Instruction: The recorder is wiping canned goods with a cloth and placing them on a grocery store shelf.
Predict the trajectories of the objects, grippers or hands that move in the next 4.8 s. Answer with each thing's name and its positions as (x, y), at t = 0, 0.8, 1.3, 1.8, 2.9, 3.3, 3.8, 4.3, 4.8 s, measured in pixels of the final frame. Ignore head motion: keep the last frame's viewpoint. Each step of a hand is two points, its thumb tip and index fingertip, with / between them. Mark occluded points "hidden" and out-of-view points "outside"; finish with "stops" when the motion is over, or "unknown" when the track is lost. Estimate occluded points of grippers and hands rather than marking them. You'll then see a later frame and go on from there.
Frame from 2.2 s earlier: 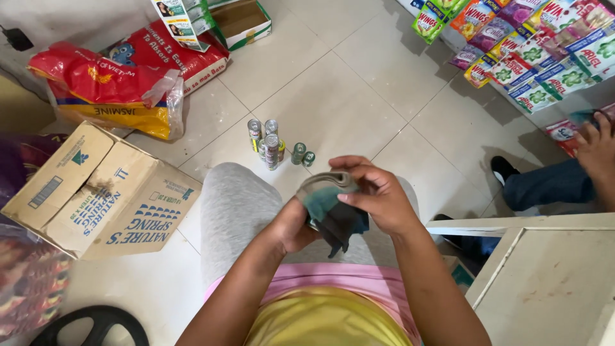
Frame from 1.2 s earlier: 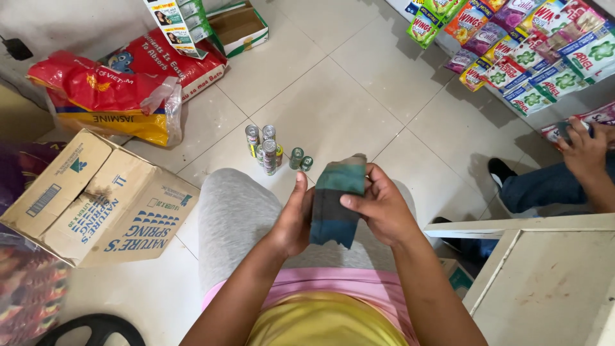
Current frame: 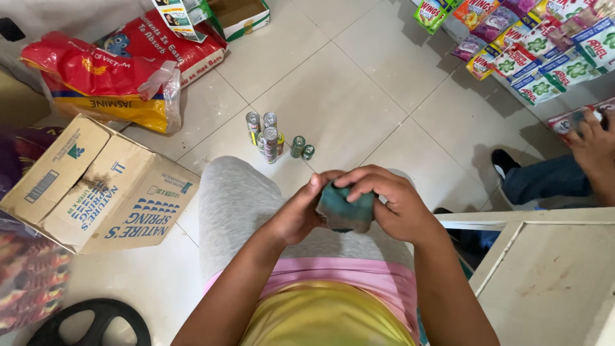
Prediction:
green and dark striped cloth: (344, 207) (359, 207) (351, 190) (353, 191) (352, 178) (356, 179) (356, 184) (340, 181) (341, 182)
green Mega sardines can: hidden (335, 175) (324, 179) (325, 179) (315, 175) (324, 178) (324, 183) (325, 173) (324, 176)
left hand: (313, 177)/(344, 169) (341, 194)/(346, 165) (344, 199)/(338, 186) (345, 195)/(342, 184) (343, 193)/(330, 179) (347, 202)/(340, 186) (349, 214)/(348, 186) (330, 177)/(311, 135) (317, 161)/(318, 142)
right hand: (380, 205)/(354, 200) (383, 204)/(376, 210) (364, 200)/(362, 165) (370, 187)/(364, 164) (364, 185)/(370, 158) (379, 175)/(350, 161) (367, 182)/(352, 165) (331, 203)/(353, 155) (341, 200)/(354, 156)

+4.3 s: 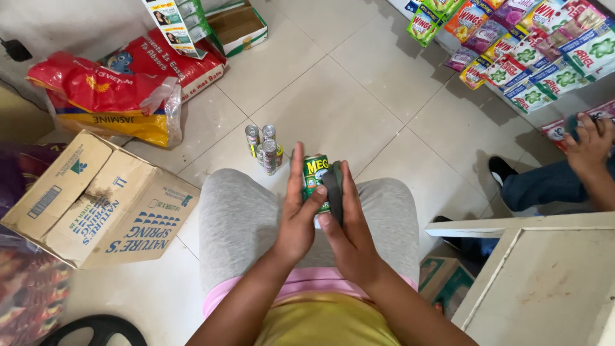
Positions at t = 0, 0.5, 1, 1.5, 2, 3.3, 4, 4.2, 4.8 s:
green and dark striped cloth: (332, 192) (333, 194) (344, 198) (344, 196) (342, 204) (326, 196) (337, 188) (345, 178) (354, 179)
green Mega sardines can: (318, 185) (318, 188) (330, 192) (330, 198) (327, 193) (313, 186) (322, 191) (327, 196) (332, 198)
left hand: (323, 189)/(304, 149) (310, 174)/(311, 155) (326, 188)/(331, 167) (319, 189)/(327, 167) (309, 184)/(323, 166) (303, 175)/(309, 164) (302, 180)/(317, 174) (317, 189)/(335, 178) (322, 191)/(337, 180)
right hand: (324, 214)/(344, 167) (333, 210)/(345, 168) (336, 211)/(357, 167) (332, 202)/(352, 156) (334, 215)/(360, 165) (317, 204)/(341, 157) (327, 194)/(347, 151) (336, 188)/(356, 145) (344, 188)/(364, 147)

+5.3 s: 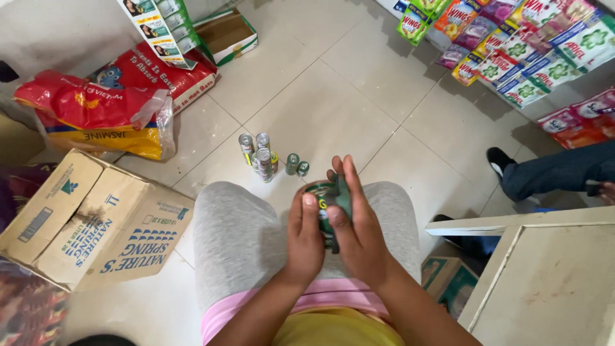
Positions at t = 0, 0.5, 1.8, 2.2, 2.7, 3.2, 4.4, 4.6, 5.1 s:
green and dark striped cloth: (341, 195) (325, 210) (346, 206) (346, 210) (358, 185) (365, 187) (362, 225) (354, 220) (356, 217)
green Mega sardines can: (324, 206) (310, 197) (328, 206) (331, 211) (336, 211) (341, 212) (334, 226) (338, 240) (332, 234)
left hand: (306, 196)/(324, 185) (285, 187)/(304, 173) (309, 189)/(326, 185) (315, 194)/(331, 189) (328, 198)/(342, 190) (316, 191)/(341, 178) (348, 248)/(349, 205) (352, 258)/(357, 220) (340, 254)/(344, 216)
right hand: (332, 208)/(350, 159) (317, 219)/(335, 170) (337, 211)/(354, 166) (337, 220)/(355, 173) (352, 193)/(362, 152) (357, 198)/(373, 154) (351, 229)/(346, 197) (348, 227)/(342, 195) (345, 225)/(344, 189)

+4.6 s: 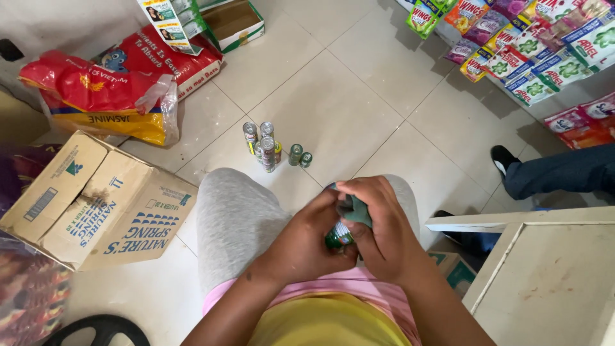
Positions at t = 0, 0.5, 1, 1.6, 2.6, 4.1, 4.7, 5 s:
green and dark striped cloth: (356, 210) (358, 207) (385, 197) (387, 198) (372, 219) (374, 188) (336, 89) (358, 41)
green Mega sardines can: (339, 231) (333, 224) (337, 217) (347, 210) (346, 225) (332, 179) (317, 82) (337, 30)
left hand: (353, 249)/(358, 212) (341, 244)/(346, 207) (342, 244)/(348, 195) (362, 234)/(353, 171) (356, 243)/(355, 195) (329, 178)/(329, 153) (323, 93)/(311, 67) (344, 39)/outside
right hand: (349, 217)/(345, 186) (347, 216)/(347, 179) (406, 201)/(387, 156) (417, 190)/(382, 148) (363, 228)/(365, 189) (373, 183)/(370, 157) (322, 103)/(324, 75) (341, 56)/(341, 25)

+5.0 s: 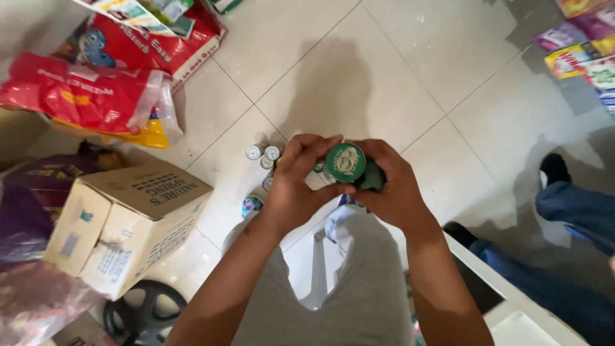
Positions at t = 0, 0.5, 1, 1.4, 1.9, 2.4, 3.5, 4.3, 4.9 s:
green and dark striped cloth: (372, 176) outside outside hidden hidden hidden hidden hidden hidden
green Mega sardines can: (344, 164) outside hidden hidden hidden hidden hidden hidden hidden
left hand: (350, 187)/(339, 136) outside unknown
right hand: (347, 188)/(352, 148) outside outside unknown

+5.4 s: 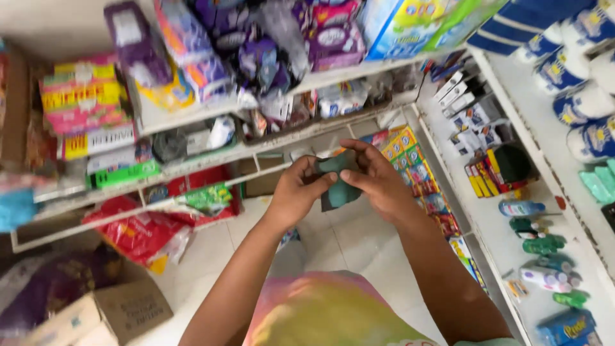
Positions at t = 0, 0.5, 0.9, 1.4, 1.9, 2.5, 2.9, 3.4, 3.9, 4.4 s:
green and dark striped cloth: (339, 179) (342, 297) (292, 345) outside outside outside outside outside outside outside
green sardines can with dark lid: hidden hidden hidden hidden hidden hidden hidden (264, 328) (269, 337) outside
left hand: (332, 176)/(326, 173) (330, 294)/(331, 280) outside/(278, 333) outside outside/(246, 341) outside/(272, 342) outside outside/(263, 344) (270, 331)/(269, 327) outside/(279, 343)
right hand: (347, 174)/(343, 144) (352, 294)/(340, 274) (304, 337)/(296, 321) outside/(250, 344) outside/(259, 345) outside outside outside outside outside

